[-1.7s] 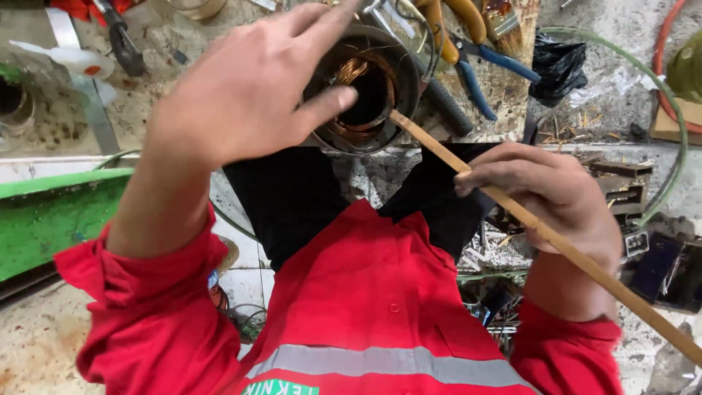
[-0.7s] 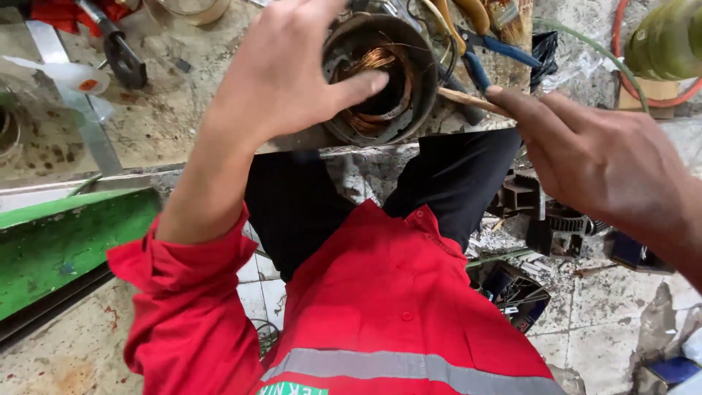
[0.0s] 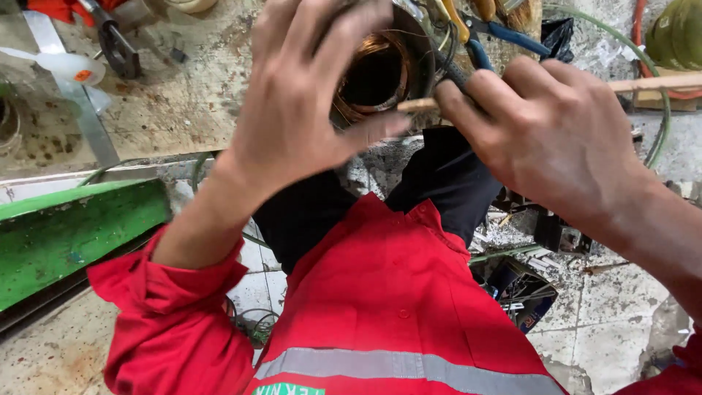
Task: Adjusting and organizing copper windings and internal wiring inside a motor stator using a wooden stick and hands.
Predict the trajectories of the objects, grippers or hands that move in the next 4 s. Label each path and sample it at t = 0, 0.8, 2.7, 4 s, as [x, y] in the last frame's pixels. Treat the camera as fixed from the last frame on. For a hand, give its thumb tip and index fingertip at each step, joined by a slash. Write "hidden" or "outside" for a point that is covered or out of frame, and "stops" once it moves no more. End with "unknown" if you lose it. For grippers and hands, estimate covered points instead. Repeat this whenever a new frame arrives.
long wooden stick: [609, 87] [584, 84] hidden [478, 16]
left hand: [413, 120]/[378, 22] [427, 115]/[377, 111] [380, 107]/outside [372, 95]/outside

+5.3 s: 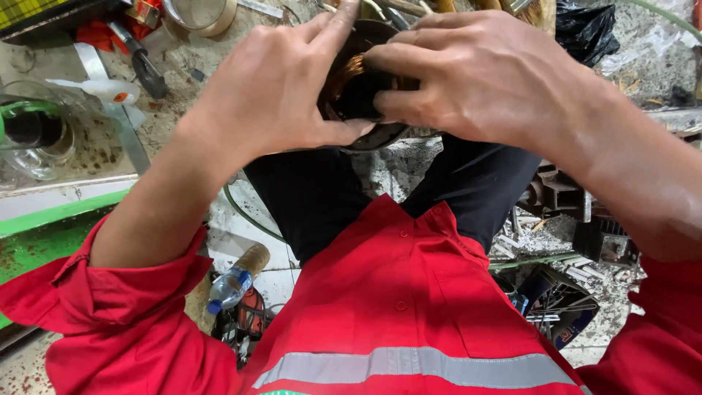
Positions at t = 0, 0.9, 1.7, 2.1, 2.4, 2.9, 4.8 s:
left hand: [367, 123]/outside [364, 137]/outside [381, 116]/[369, 97] [388, 113]/[373, 110] [389, 111]/[374, 109] [374, 128]/outside [361, 93]/outside
right hand: [401, 103]/[384, 102] [375, 118]/[379, 106] [450, 65]/[463, 57] [422, 97]/[424, 90] [413, 100]/[416, 94] [406, 93]/[387, 87] [415, 93]/[372, 0]

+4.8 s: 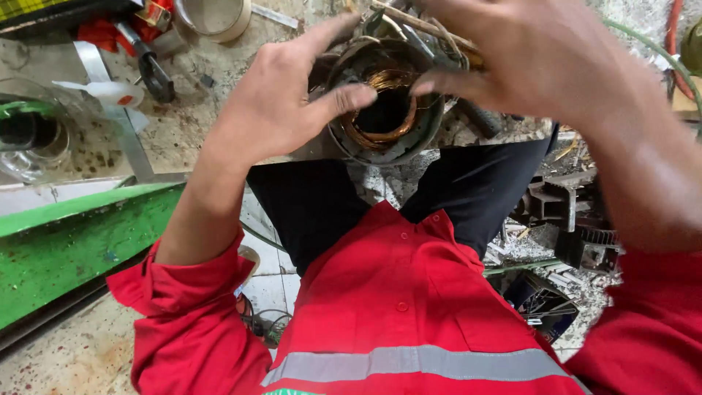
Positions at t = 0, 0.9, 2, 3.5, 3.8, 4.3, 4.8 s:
left hand: [381, 109]/[358, 9] [372, 100]/[339, 14] [366, 77]/[374, 18] [310, 104]/[309, 78] [312, 107]/[314, 84] [317, 109]/[300, 68] [308, 66]/[301, 57]
right hand: [430, 109]/[395, 20] [415, 160]/[447, 82] [445, 149]/[458, 106] [364, 125]/[390, 125] [353, 116]/[382, 125] [373, 104]/[390, 125] [391, 101]/[406, 131]

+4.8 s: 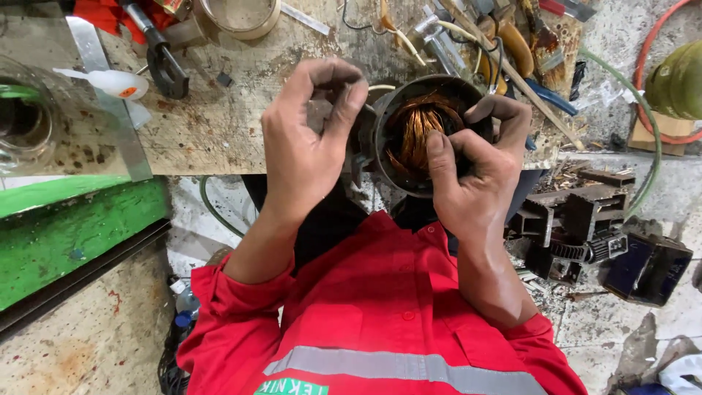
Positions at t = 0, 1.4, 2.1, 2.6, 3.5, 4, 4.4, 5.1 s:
motor stator with copper windings: [430, 135] [432, 136] [444, 137] [431, 139] [447, 143] [440, 136] [446, 134] [439, 137]
left hand: [360, 88]/[349, 76] [431, 143]/[402, 89] [459, 155]/[418, 65] [417, 146]/[390, 43] [437, 144]/[416, 36] [378, 145]/[410, 137] [414, 193]/[418, 148] [434, 137]/[419, 154]
right hand: [436, 130]/[443, 160] [436, 143]/[438, 135] [461, 159]/[460, 149] [426, 117]/[433, 67] [443, 114]/[444, 98] [471, 154]/[510, 91] [482, 135]/[489, 85] [474, 134]/[478, 85]

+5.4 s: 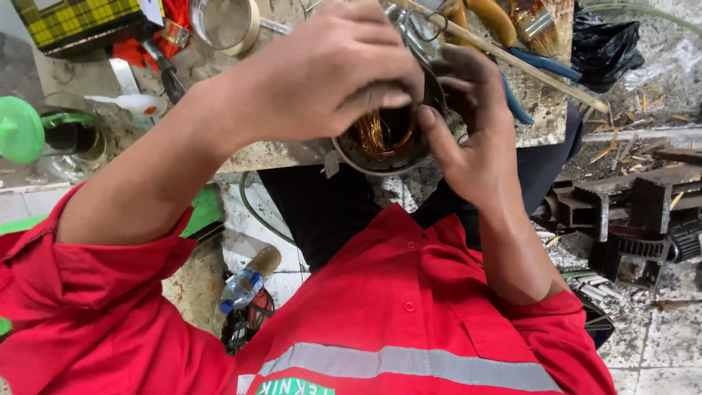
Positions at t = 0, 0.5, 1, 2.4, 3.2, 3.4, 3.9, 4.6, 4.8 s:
motor stator with copper windings: [386, 115] [378, 105] [393, 109] [389, 111] [394, 110] stops
left hand: [394, 114]/[409, 104] [376, 194]/[376, 46] [399, 197]/[362, 105] [384, 170]/[371, 135] [381, 173]/[382, 135] [384, 173]/[382, 132] [392, 169]/[357, 130] [389, 167]/[359, 130] [373, 148]/[362, 138]
right hand: [412, 118]/[432, 59] [390, 157]/[386, 113] [409, 129]/[404, 115] [391, 117]/[399, 106] [399, 133]/[398, 122] [402, 132]/[407, 124] [398, 130]/[404, 113] [404, 111]/[406, 99] [403, 112]/[404, 98]

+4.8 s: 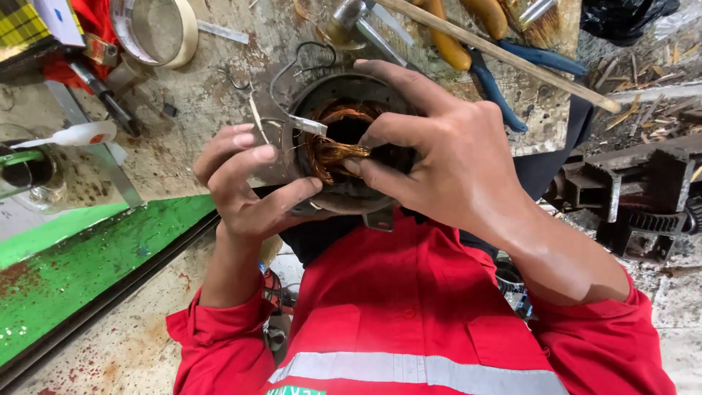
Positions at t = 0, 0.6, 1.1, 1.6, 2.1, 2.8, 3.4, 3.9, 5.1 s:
motor stator with copper windings: [351, 143] [346, 141] [347, 144] [344, 146] [344, 148] [359, 184] [370, 193] stops
left hand: [330, 188]/[316, 178] [344, 209]/[283, 89] [349, 205]/[291, 100] [362, 203]/[269, 89] [364, 221]/[262, 111] [386, 259]/[294, 184] [384, 242]/[352, 173] [388, 233]/[355, 180] [384, 249]/[370, 186]
right hand: [355, 153]/[355, 138] [358, 167]/[355, 18] [360, 159]/[339, 56] [374, 172]/[337, 52] [383, 155]/[362, 59] [407, 152]/[392, 107] [373, 139]/[351, 124] [381, 139]/[390, 112] [381, 257]/[437, 166]

